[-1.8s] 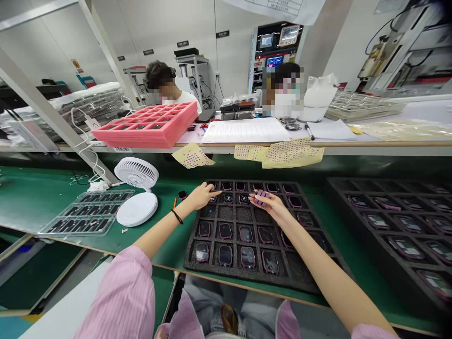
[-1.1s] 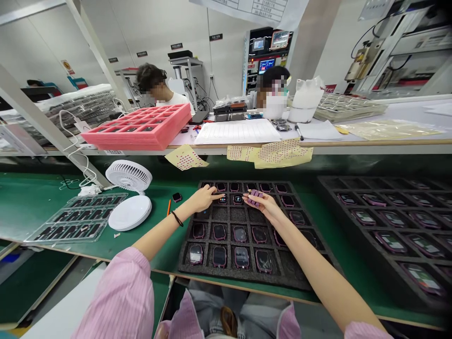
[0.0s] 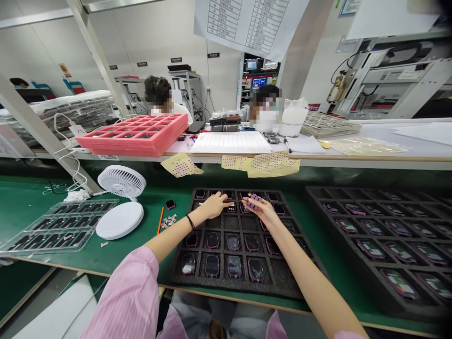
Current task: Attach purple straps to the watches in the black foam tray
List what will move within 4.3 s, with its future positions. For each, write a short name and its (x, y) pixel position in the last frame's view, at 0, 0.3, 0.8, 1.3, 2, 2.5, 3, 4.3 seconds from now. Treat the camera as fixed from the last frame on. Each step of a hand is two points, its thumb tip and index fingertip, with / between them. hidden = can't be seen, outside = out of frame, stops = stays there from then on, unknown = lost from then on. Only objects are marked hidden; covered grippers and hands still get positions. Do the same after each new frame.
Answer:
stack of purple watches: (255, 203) (256, 201) (256, 201) (258, 201) (259, 201) (247, 208) (240, 217) (233, 223)
left hand: (223, 205)/(234, 203) (235, 205)/(246, 202) (230, 210)/(242, 207) (220, 209)/(230, 202) (231, 213)/(243, 211) (198, 217)/(207, 206) (238, 224)/(245, 211) (198, 221)/(199, 217)
right hand: (249, 200)/(249, 195) (252, 198)/(253, 194) (253, 198)/(253, 194) (252, 199)/(253, 195) (253, 198)/(254, 194) (241, 208)/(241, 201) (234, 216)/(233, 213) (228, 205)/(229, 206)

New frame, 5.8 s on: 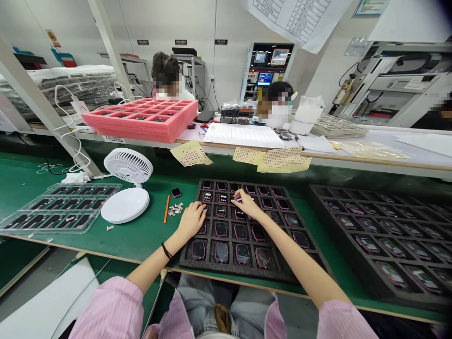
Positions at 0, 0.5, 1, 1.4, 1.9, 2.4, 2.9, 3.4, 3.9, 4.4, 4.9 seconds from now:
stack of purple watches: (292, 219) (292, 219) (292, 219) (292, 219) (297, 217) (309, 241) (305, 235) (289, 234) (273, 221) (246, 207) (259, 202)
purple watch: hidden hidden (272, 215) (274, 212) (292, 216) hidden hidden hidden (266, 219) (239, 207) (228, 197)
left hand: (205, 210)/(207, 206) (205, 210)/(206, 205) (257, 216)/(258, 216) (274, 221)/(277, 209) (295, 222)/(300, 215) (305, 246)/(305, 238) (302, 240)/(307, 237) (281, 242)/(285, 238) (278, 233)/(282, 215) (249, 217)/(253, 195) (241, 198)/(237, 188)
right hand: (232, 200)/(234, 197) (230, 201)/(227, 195) (285, 211)/(282, 207) (306, 235)/(303, 223) (316, 234)/(314, 222) (327, 234)/(324, 225) (326, 234)/(323, 227) (322, 235)/(319, 227) (277, 211)/(275, 203) (243, 207)/(240, 204) (256, 199)/(253, 195)

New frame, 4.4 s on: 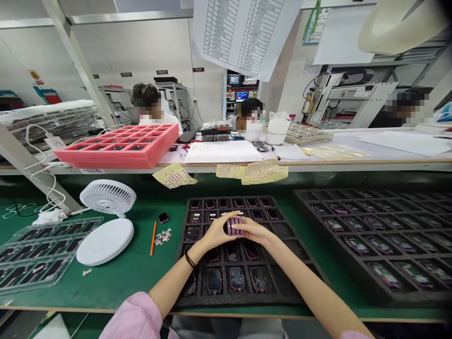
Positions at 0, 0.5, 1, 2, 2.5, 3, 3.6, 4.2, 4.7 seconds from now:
stack of purple watches: (235, 226) (248, 218) (247, 219) (246, 220) (246, 220) (253, 215) (283, 221) (288, 225) (293, 231)
purple watch: (228, 227) (217, 217) (217, 224) (218, 224) (218, 224) (208, 214) (244, 229) (263, 229) (281, 229)
left hand: (239, 237)/(240, 213) (229, 217)/(224, 207) (222, 218)/(225, 207) (222, 220)/(224, 209) (222, 220)/(224, 208) (211, 211)/(212, 201) (247, 235)/(257, 228) (270, 229)/(275, 220) (287, 239)/(294, 223)
right hand: (232, 227)/(229, 223) (243, 216)/(241, 211) (242, 218)/(241, 212) (240, 220)/(239, 214) (241, 220)/(240, 214) (247, 214)/(247, 209) (276, 220)/(276, 213) (280, 226)/(280, 217) (286, 232)/(279, 222)

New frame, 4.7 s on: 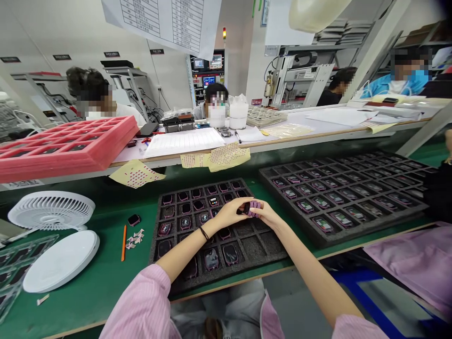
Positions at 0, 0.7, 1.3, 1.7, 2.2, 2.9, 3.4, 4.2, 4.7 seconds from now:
stack of purple watches: (254, 207) (244, 220) hidden hidden hidden (251, 208) stops
purple watch: (244, 208) (241, 221) hidden hidden hidden (237, 211) stops
left hand: (251, 216)/(255, 200) (252, 232)/(246, 218) (263, 225)/(263, 214) (246, 222)/(244, 209) (190, 223)/(194, 212) (166, 237)/(171, 222) (158, 246)/(165, 239) (157, 249)/(164, 235) (165, 258)/(168, 245)
right hand: (249, 209)/(244, 202) (246, 198)/(242, 195) (248, 200)/(243, 199) (245, 201)/(239, 198) (224, 218)/(217, 209) (203, 229)/(200, 217) (210, 220)/(207, 211) (207, 231)/(202, 225) (209, 216)/(208, 217)

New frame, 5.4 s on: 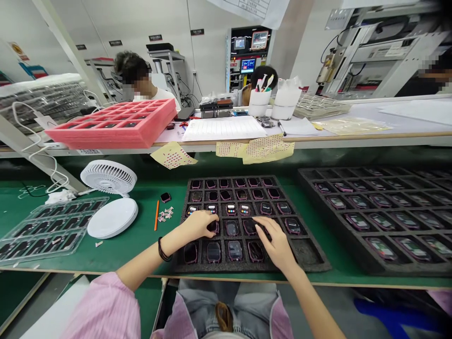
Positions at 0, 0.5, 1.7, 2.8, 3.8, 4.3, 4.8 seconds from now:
purple watch: (211, 226) (232, 227) (228, 232) (210, 221) (204, 226) (203, 227) (191, 223)
left hand: (215, 232)/(217, 222) (233, 234)/(235, 227) (238, 238)/(246, 220) (214, 216)/(218, 215) (209, 220)/(212, 209) (207, 219)/(212, 210) (197, 224)/(201, 211)
right hand: (259, 227)/(252, 219) (266, 230)/(258, 223) (233, 230)/(230, 217) (229, 224)/(229, 216) (228, 227)/(228, 217) (227, 229)/(228, 218) (228, 231)/(227, 221)

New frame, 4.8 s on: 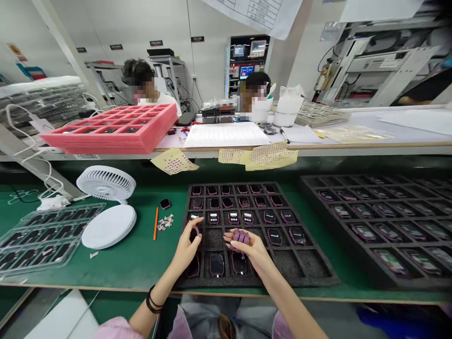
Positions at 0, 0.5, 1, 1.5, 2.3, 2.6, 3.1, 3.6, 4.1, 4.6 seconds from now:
purple watch: (194, 234) (194, 236) (194, 239) (195, 237) (233, 234) (219, 236) (194, 238) stops
purple watch: (193, 266) (193, 266) (193, 266) (193, 266) (193, 266) (193, 266) (189, 267) (206, 263) (224, 264) (241, 266)
purple watch: (217, 265) (217, 265) (217, 265) (217, 265) (217, 265) (217, 265) (217, 265) (217, 265) (229, 265) (245, 267)
right hand: (232, 243)/(230, 232) (233, 244)/(231, 232) (233, 244)/(231, 232) (233, 244)/(231, 232) (255, 226)/(248, 224) (251, 231)/(245, 222) (220, 260)/(214, 237) (242, 250)/(235, 232) (269, 255)/(261, 241) (285, 260)/(275, 247)

